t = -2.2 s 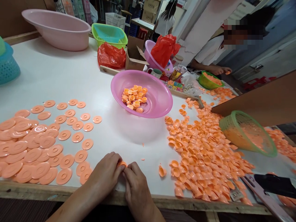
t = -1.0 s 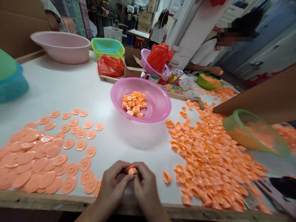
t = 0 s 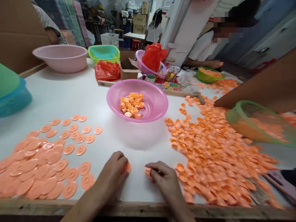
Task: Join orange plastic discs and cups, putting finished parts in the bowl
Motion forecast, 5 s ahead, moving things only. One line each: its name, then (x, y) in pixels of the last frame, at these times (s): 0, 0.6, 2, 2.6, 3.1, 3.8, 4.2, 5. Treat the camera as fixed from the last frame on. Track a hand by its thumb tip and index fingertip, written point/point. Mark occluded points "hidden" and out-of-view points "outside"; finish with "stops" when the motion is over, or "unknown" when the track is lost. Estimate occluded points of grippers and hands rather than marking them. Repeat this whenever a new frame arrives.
orange plastic disc: (127, 167) (135, 169) hidden hidden hidden hidden hidden hidden
orange plastic cup: (148, 171) (137, 170) hidden hidden hidden hidden hidden hidden
orange plastic disc: hidden hidden hidden (134, 171) (130, 171) (125, 173) (127, 119) hidden
orange plastic cup: hidden hidden (175, 146) (144, 170) (131, 175) (126, 176) (128, 120) hidden
orange plastic disc: (87, 181) (87, 181) (87, 181) (87, 181) (87, 181) (87, 181) (99, 177) (125, 168)
left hand: (121, 166)/(126, 164) (140, 176)/(139, 166) unknown
right hand: (149, 168)/(146, 167) (144, 173)/(139, 166) (172, 141)/(170, 142) (151, 167)/(147, 168) (135, 173)/(131, 166) (131, 174)/(127, 173) (132, 120)/(125, 117) (145, 164)/(140, 163)

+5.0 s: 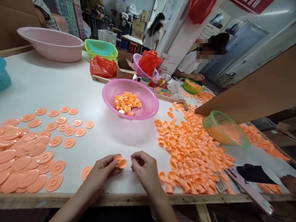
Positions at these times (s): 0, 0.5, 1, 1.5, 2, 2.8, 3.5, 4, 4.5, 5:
orange plastic disc: (117, 160) (112, 161) (117, 164) (114, 169) (113, 169) (132, 89) hidden hidden hidden hidden
orange plastic cup: (122, 163) (115, 169) (119, 168) (115, 172) (114, 172) (132, 91) hidden hidden hidden hidden
orange plastic disc: (87, 174) (87, 174) (87, 174) (87, 174) (87, 174) (97, 163) (119, 163) (113, 166) (109, 170) hidden
orange plastic cup: hidden (162, 176) (162, 176) (162, 176) (162, 176) (162, 176) (123, 166) (118, 170) (113, 173) (145, 106)
orange plastic disc: (87, 184) (87, 184) (87, 184) (87, 184) (87, 184) (87, 184) (87, 184) (87, 184) (87, 184) (95, 162)
left hand: (122, 158)/(124, 157) (117, 158)/(120, 157) (122, 170)/(124, 159) (118, 172)/(122, 166) (114, 174)/(118, 168) (99, 162)/(92, 163) (123, 169)/(125, 161) (114, 173)/(119, 162) (110, 176)/(116, 165) (97, 160)/(96, 155)
right hand: (136, 158)/(131, 157) (120, 168)/(115, 169) (124, 167)/(121, 170) (122, 169)/(119, 176) (118, 171)/(115, 169) (165, 164)/(161, 160) (126, 164)/(124, 165) (121, 171)/(118, 170) (117, 170)/(115, 171) (153, 112)/(151, 105)

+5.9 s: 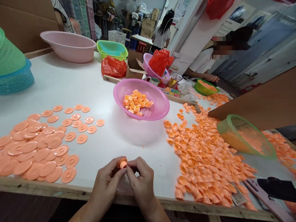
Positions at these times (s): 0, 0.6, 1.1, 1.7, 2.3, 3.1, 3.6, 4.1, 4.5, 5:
orange plastic disc: (122, 162) (119, 165) (115, 163) hidden hidden hidden hidden hidden hidden hidden
orange plastic cup: (123, 165) (120, 168) (117, 165) (159, 99) hidden hidden hidden hidden hidden hidden
orange plastic disc: (82, 139) (82, 139) (82, 139) (91, 143) (120, 160) (114, 160) (158, 105) hidden hidden hidden
orange plastic cup: hidden hidden hidden (174, 136) (124, 162) (115, 163) (158, 107) hidden hidden hidden
orange plastic disc: (100, 123) (100, 123) (100, 123) (100, 123) (100, 123) (100, 123) (101, 123) (120, 145) (126, 152) (125, 156)
orange plastic cup: hidden hidden hidden hidden hidden hidden hidden (169, 135) (127, 157) (125, 160)
left hand: (126, 167)/(127, 159) (121, 169)/(125, 159) (118, 166)/(124, 157) (93, 142)/(90, 143) (125, 162)/(126, 150) (121, 161)/(121, 154) (104, 121)/(105, 120) (123, 139)/(119, 141) (131, 154)/(131, 148) (127, 161)/(128, 153)
right hand: (129, 164)/(126, 167) (124, 166)/(120, 163) (119, 164)/(115, 161) (174, 135)/(172, 133) (127, 159)/(124, 161) (122, 163)/(118, 162) (164, 110)/(164, 104) (167, 135)/(165, 136) (130, 156)/(129, 159) (129, 161)/(127, 157)

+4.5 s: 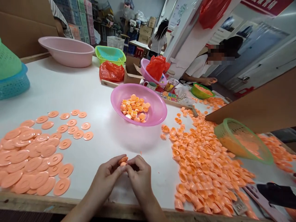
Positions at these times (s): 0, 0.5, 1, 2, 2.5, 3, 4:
orange plastic disc: (123, 160) (122, 164) (117, 163) (118, 161) (145, 122) hidden hidden
orange plastic cup: (123, 165) (121, 168) (116, 166) (113, 162) (145, 123) hidden hidden
orange plastic disc: (88, 136) (88, 136) (88, 136) (88, 136) (87, 135) (98, 142) (120, 156)
orange plastic cup: hidden hidden hidden hidden hidden (171, 135) (119, 160)
left hand: (127, 163)/(128, 155) (123, 170)/(124, 161) (118, 168)/(121, 158) (111, 157)/(117, 158) (94, 139)/(93, 138) unknown
right hand: (127, 164)/(126, 168) (126, 169)/(124, 165) (121, 165)/(117, 161) (112, 167)/(114, 152) (142, 122)/(140, 120) (171, 134)/(168, 134) (124, 158)/(122, 159)

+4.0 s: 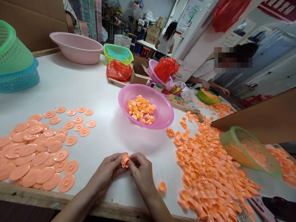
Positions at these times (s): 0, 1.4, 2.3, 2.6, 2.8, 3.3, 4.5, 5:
orange plastic disc: (92, 124) (92, 124) (93, 125) (107, 136) (125, 157) (129, 168) (123, 165) (152, 113)
orange plastic cup: (162, 187) (162, 187) (162, 187) (162, 180) (156, 178) (132, 173) (124, 168) (155, 115)
left hand: (126, 155)/(130, 157) (130, 165)/(133, 160) (97, 122)/(93, 127) (111, 141)/(111, 140) (126, 161)/(128, 159) (129, 164)/(132, 161) (126, 169)/(128, 161) (110, 119)/(108, 116)
right hand: (130, 160)/(128, 161) (131, 163)/(128, 158) (164, 124)/(159, 116) (162, 179)/(161, 174) (154, 174)/(152, 173) (135, 170)/(135, 169) (130, 170)/(126, 168) (152, 118)/(147, 111)

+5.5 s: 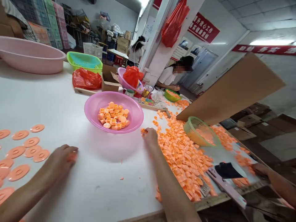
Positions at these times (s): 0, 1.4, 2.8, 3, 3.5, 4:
orange plastic disc: (72, 157) (91, 182) hidden hidden hidden hidden
orange plastic cup: (144, 131) (91, 184) hidden hidden hidden hidden
orange plastic disc: (49, 129) (49, 129) hidden (50, 131) (95, 175) (99, 173)
orange plastic cup: hidden hidden (107, 179) (107, 179) (104, 172) (94, 177)
left hand: (76, 157)/(80, 152) (90, 181)/(95, 170) unknown
right hand: (147, 133)/(145, 131) (95, 179)/(88, 184) (129, 130)/(124, 126) (121, 156)/(110, 153) (108, 170)/(105, 170) (99, 175)/(97, 177)

